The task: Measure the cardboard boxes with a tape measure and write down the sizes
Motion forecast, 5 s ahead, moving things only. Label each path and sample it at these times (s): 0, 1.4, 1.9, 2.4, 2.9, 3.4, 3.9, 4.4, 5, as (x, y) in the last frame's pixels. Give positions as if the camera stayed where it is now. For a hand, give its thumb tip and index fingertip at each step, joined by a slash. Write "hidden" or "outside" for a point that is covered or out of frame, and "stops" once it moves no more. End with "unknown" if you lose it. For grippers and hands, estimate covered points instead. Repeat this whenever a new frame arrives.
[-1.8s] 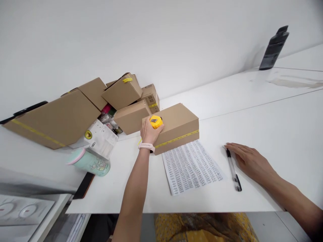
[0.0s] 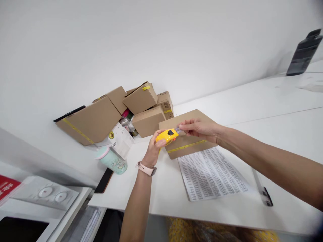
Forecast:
yellow tape measure: (168, 136) (150, 135) (157, 143) (197, 152) (193, 143) (196, 144) (197, 152) (164, 156) (150, 139)
cardboard box with yellow tape stripe: (188, 137) (188, 137) (188, 137) (185, 134) (183, 134) (181, 131) (181, 131) (181, 131) (189, 134)
left hand: (166, 139)/(166, 131) (149, 131)/(153, 131) (158, 147)/(161, 137) (192, 144)/(201, 147) (189, 131)/(193, 138) (193, 132)/(195, 139) (193, 141)/(198, 144) (166, 152)/(161, 148) (149, 135)/(148, 134)
right hand: (178, 125)/(183, 126) (203, 117)/(205, 120) (199, 111)/(203, 114) (194, 111)/(192, 115) (187, 115)/(185, 116) (180, 118)/(175, 117) (180, 118)/(176, 117) (212, 108)/(208, 107) (200, 114)/(203, 106)

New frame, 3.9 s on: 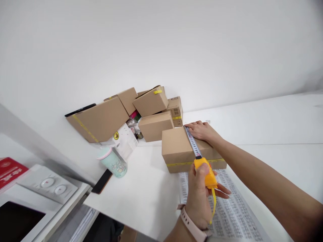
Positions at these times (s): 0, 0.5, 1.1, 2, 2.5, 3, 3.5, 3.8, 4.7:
yellow tape measure: (206, 173) (166, 171) (153, 149) (209, 236) (210, 232) (213, 233) (209, 236) (199, 235) (192, 234)
cardboard box with yellow tape stripe: (191, 149) (191, 149) (200, 154) stops
left hand: (204, 163)/(209, 166) (170, 169)/(165, 161) (154, 145)/(153, 142) outside/(204, 202) (214, 239)/(203, 202) outside/(200, 204) outside/(203, 207) outside/(197, 205) outside/(194, 203)
right hand: (190, 128)/(185, 126) (230, 123)/(224, 121) (215, 129)/(219, 120) (218, 133)/(223, 132) (217, 132)/(205, 125) (213, 133)/(197, 129) (213, 134)/(197, 130) (211, 134)/(197, 130) (214, 132)/(200, 124)

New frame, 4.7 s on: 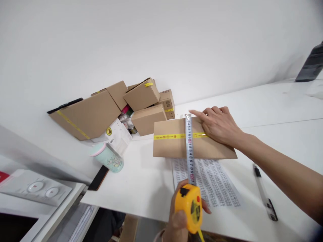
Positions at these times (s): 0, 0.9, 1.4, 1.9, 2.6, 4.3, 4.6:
yellow tape measure: (189, 206) (144, 181) (144, 190) (198, 237) (177, 141) (189, 121) (189, 121)
cardboard box with yellow tape stripe: (194, 138) (185, 151) (192, 149) (192, 149) (192, 149) (200, 119) (199, 120)
black and clear pen: (264, 192) (264, 192) (264, 192) (264, 192) (264, 192) (241, 126) (237, 124)
left hand: (183, 217)/(189, 182) (137, 180)/(141, 171) (144, 197)/(143, 171) outside/(193, 209) (183, 150)/(178, 131) (173, 123)/(176, 125) (176, 116)/(178, 118)
right hand: (204, 118)/(191, 112) (216, 153)/(218, 142) (227, 150)/(228, 139) (255, 165)/(243, 164) (250, 170)/(253, 172) (225, 115)/(236, 124) unknown

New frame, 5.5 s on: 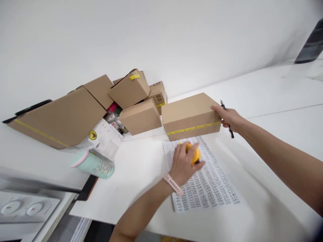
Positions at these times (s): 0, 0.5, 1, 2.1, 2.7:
yellow tape measure: (193, 153) (181, 107) (176, 109) stops
black and clear pen: (227, 119) (227, 119) (227, 118) (276, 233) outside
paper report booklet with light blue cover: (201, 175) (201, 175) (201, 175) (212, 219) (223, 227)
left hand: (205, 160)/(197, 142) (189, 110)/(185, 101) (168, 162)/(163, 154) (174, 195)/(168, 180) (219, 214)/(213, 186)
right hand: (211, 107)/(218, 113) (212, 108)/(217, 113) (211, 107)/(214, 113) (240, 192)/(224, 178) outside/(211, 201)

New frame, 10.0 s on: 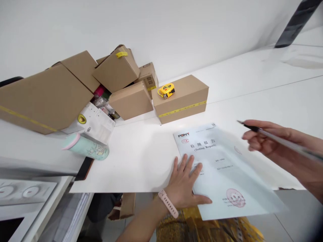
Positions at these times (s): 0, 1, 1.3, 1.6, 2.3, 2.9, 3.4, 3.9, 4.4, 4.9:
black and clear pen: (283, 142) (209, 116) (211, 121) (207, 119) (205, 119) stops
paper report booklet with light blue cover: (222, 171) (229, 157) stops
left hand: (216, 204)/(204, 164) (210, 155)/(201, 133) (208, 159)/(199, 135) (208, 158)/(199, 135) (206, 150)/(194, 131) (204, 148)/(194, 131) stops
right hand: (261, 127)/(245, 125) (190, 121)/(191, 122) (191, 121)/(195, 124) (188, 122)/(191, 124) (188, 124)/(194, 126) stops

